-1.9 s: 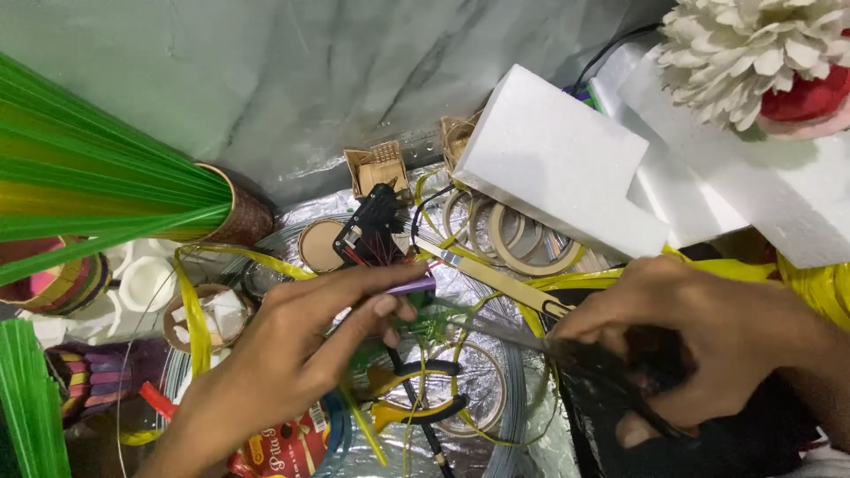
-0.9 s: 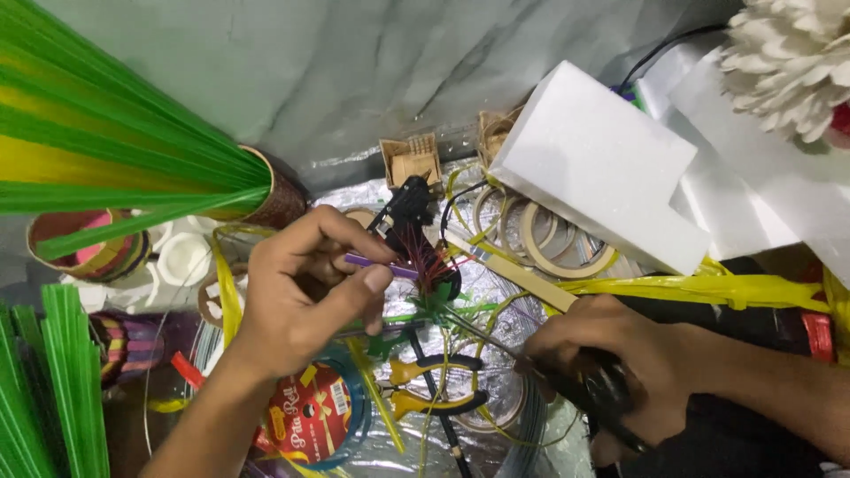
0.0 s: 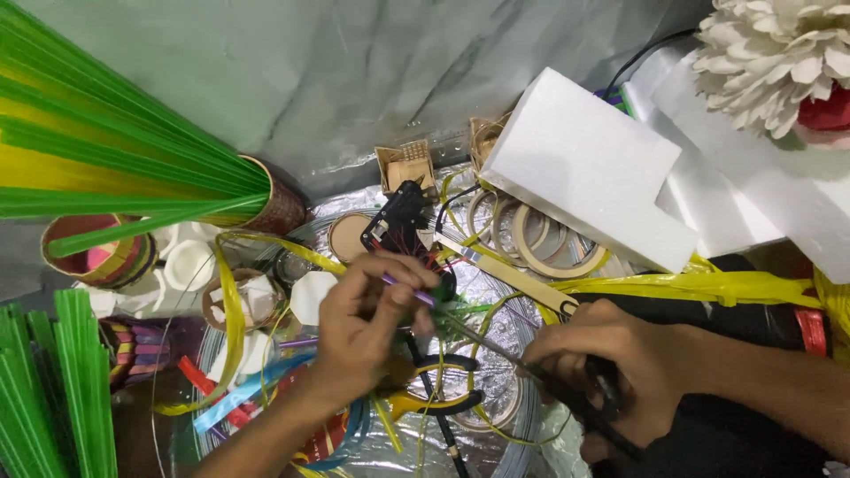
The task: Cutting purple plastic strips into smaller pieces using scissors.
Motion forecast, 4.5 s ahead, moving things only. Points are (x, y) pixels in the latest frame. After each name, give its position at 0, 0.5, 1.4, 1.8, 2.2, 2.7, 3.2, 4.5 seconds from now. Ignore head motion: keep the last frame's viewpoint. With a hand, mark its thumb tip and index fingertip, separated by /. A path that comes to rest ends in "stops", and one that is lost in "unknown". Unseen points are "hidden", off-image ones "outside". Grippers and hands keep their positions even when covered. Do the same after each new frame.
black-handled scissors: (541, 378) (533, 391) (514, 386) (508, 380) (502, 376) (500, 381) (495, 373) (492, 375)
purple plastic strip: (409, 289) (374, 296) (399, 314) (409, 312) (414, 317) stops
left hand: (407, 289)/(415, 286) (363, 299)/(377, 272) (391, 318)/(401, 290) (398, 313)/(414, 300) (404, 318)/(431, 314) (405, 321)/(431, 322) stops
right hand: (587, 444)/(521, 370) (581, 456)/(523, 390) (559, 461)/(500, 375) (540, 448)/(484, 367) (536, 441)/(475, 367) (540, 454)/(477, 363) (531, 445)/(475, 364) (532, 444)/(479, 363)

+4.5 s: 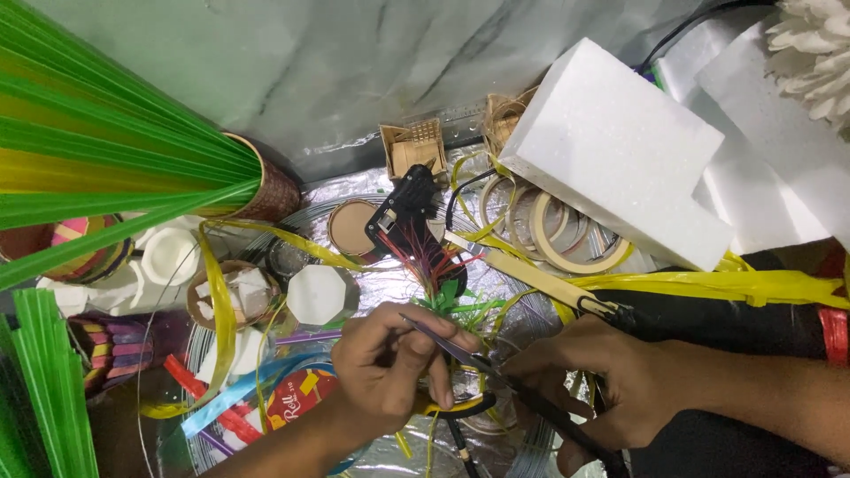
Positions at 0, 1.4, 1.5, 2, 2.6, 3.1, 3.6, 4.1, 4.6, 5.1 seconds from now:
purple plastic strip: (430, 333) (438, 335) (438, 334) (436, 334) (445, 337) (443, 337) (428, 333) (414, 323) (422, 318) (421, 310)
left hand: (420, 331)/(444, 328) (429, 338)/(453, 330) (431, 338)/(451, 329) (429, 338)/(450, 329) (442, 335)/(460, 327) (456, 350)/(460, 327) (425, 341)/(437, 310) (413, 329)/(402, 305) (425, 321)/(433, 301) (429, 316)/(434, 297)
right hand: (565, 469)/(503, 376) (552, 467)/(496, 377) (548, 461)/(496, 372) (554, 462)/(498, 369) (546, 462)/(498, 373) (544, 452)/(498, 365) (554, 473)/(498, 372) (571, 471)/(505, 374) (580, 461)/(501, 390) (606, 447)/(502, 390)

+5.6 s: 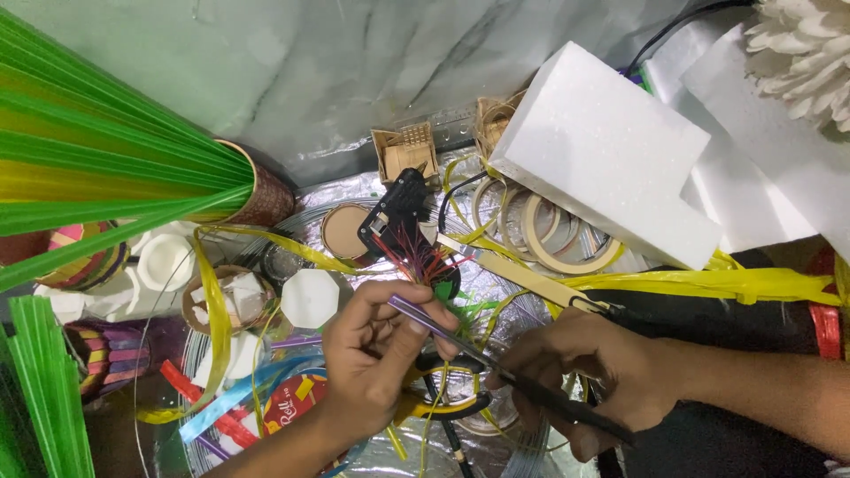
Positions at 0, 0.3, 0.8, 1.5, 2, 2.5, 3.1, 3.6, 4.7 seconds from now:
purple plastic strip: (416, 313) (416, 314) (415, 318) (418, 316) (417, 318) (415, 319) (412, 322) (413, 323) (409, 333)
left hand: (422, 321)/(427, 299) (423, 321)/(431, 301) (416, 322)/(427, 308) (419, 324)/(432, 285) (419, 325)/(433, 292) (419, 325)/(429, 292) (416, 324)/(430, 309) (415, 326)/(429, 308) (410, 331)/(432, 332)
right hand: (580, 456)/(490, 390) (581, 453)/(493, 388) (579, 457)/(490, 387) (573, 458)/(494, 382) (572, 455)/(493, 383) (565, 455)/(491, 385) (561, 457)/(488, 383) stops

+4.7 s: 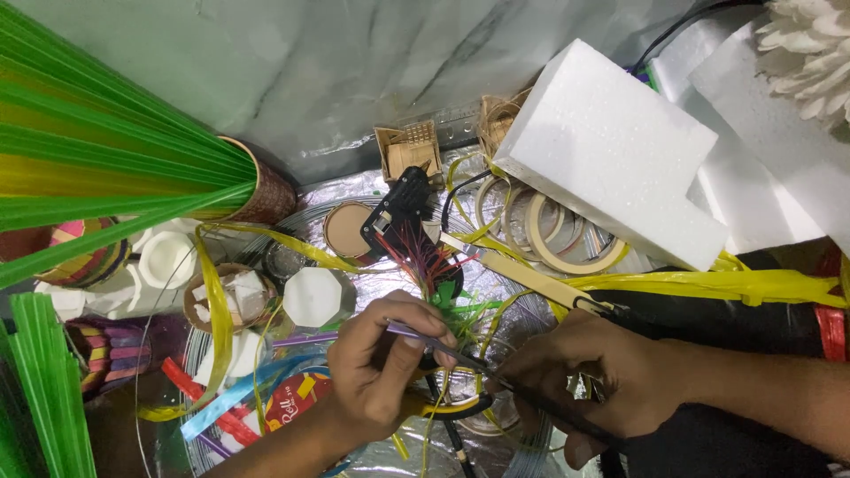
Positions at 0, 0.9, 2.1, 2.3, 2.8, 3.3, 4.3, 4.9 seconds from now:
purple plastic strip: (413, 333) (413, 330) (416, 331) (416, 331) (416, 332) (417, 332) (403, 329) (387, 312)
left hand: (414, 331)/(436, 332) (411, 332)/(439, 332) (416, 333)/(443, 330) (414, 333)/(441, 333) (414, 336)/(441, 333) (416, 337)/(444, 331) (404, 329)/(427, 330) (383, 311)/(411, 307)

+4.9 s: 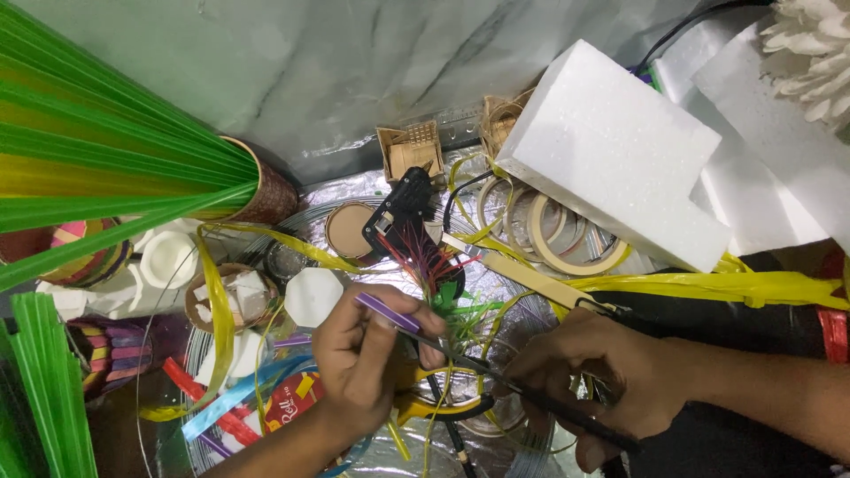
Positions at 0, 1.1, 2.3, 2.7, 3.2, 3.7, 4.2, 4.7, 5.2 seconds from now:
purple plastic strip: (389, 313) (405, 317) (391, 310) (398, 317) (396, 323) (396, 324) (395, 326) stops
left hand: (386, 312)/(413, 309) (401, 319)/(425, 312) (384, 308)/(415, 307) (393, 315)/(420, 320) (396, 322)/(419, 326) (394, 322)/(419, 321) (395, 323)/(418, 321) (399, 328)/(424, 323) (396, 329)/(421, 327)
right hand: (584, 463)/(504, 382) (582, 461)/(497, 390) (581, 458)/(501, 389) (557, 452)/(499, 386) (577, 463)/(498, 387) stops

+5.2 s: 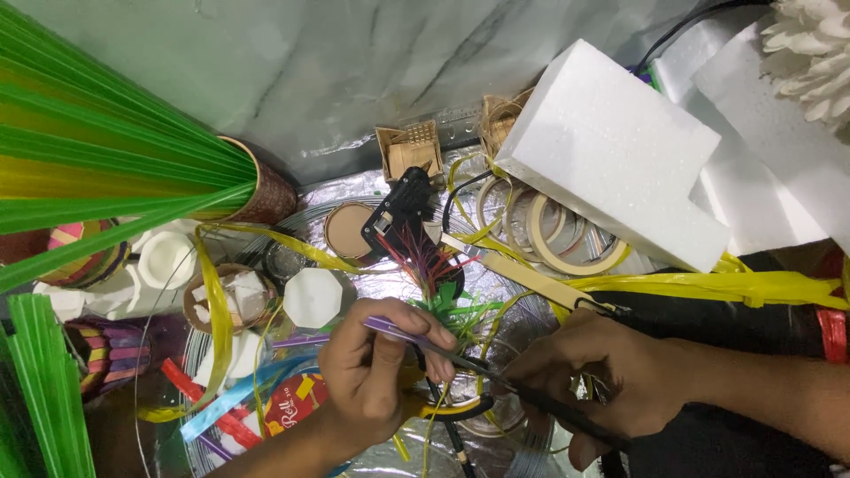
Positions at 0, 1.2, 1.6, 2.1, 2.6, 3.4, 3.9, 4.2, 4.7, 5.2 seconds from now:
purple plastic strip: (396, 332) (403, 330) (402, 331) (410, 331) (413, 335) (414, 339) (421, 343) stops
left hand: (395, 330)/(420, 328) (401, 326)/(425, 324) (399, 328)/(424, 326) (403, 326)/(430, 324) (407, 331)/(434, 329) (407, 334)/(434, 332) (412, 336)/(440, 333) stops

